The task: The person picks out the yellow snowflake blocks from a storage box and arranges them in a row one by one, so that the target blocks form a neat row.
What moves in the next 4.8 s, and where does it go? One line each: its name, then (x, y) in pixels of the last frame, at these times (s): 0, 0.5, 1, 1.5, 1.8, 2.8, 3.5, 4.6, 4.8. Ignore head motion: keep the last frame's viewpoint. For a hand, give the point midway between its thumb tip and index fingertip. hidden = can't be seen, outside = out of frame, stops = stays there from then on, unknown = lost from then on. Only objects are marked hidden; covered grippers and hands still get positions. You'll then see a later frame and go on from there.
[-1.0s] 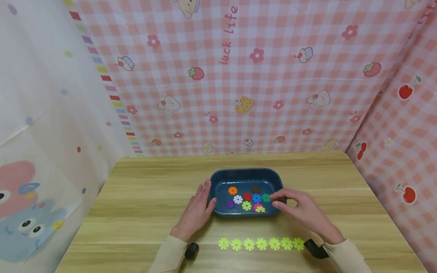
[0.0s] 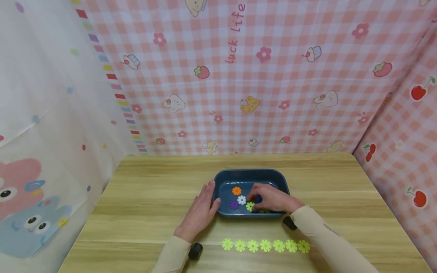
yellow snowflake block: (251, 206) (250, 205) (249, 201) (255, 198) (264, 200) (289, 211) (305, 225) (320, 242) (320, 244)
right hand: (246, 203) (246, 202) (247, 196) (253, 194) (262, 194) (286, 203) (301, 216) (314, 231) (314, 234)

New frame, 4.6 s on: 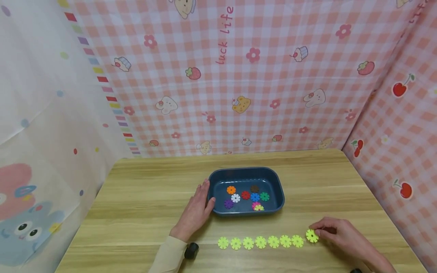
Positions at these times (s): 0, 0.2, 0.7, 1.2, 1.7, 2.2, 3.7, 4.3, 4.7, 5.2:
yellow snowflake block: (259, 208) (259, 208) (259, 208) (259, 208) (259, 208) (259, 208) (250, 203) (250, 202) (250, 202) (249, 198)
right hand: (307, 226) (307, 228) (306, 229) (306, 216) (284, 201) (261, 195) (245, 198) (245, 200) (245, 200) (244, 197)

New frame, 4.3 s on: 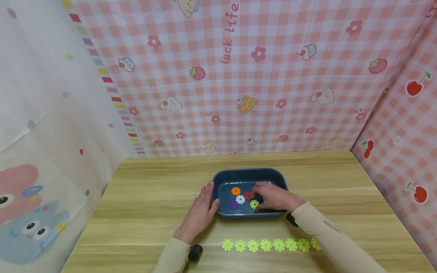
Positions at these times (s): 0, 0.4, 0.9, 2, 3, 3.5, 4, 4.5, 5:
yellow snowflake block: (255, 204) (255, 204) (254, 199) (267, 197) (286, 202) (294, 205) (302, 208) (311, 212) (317, 217)
right hand: (250, 202) (250, 201) (249, 198) (262, 195) (280, 200) (288, 203) (296, 205) (303, 209) (311, 214)

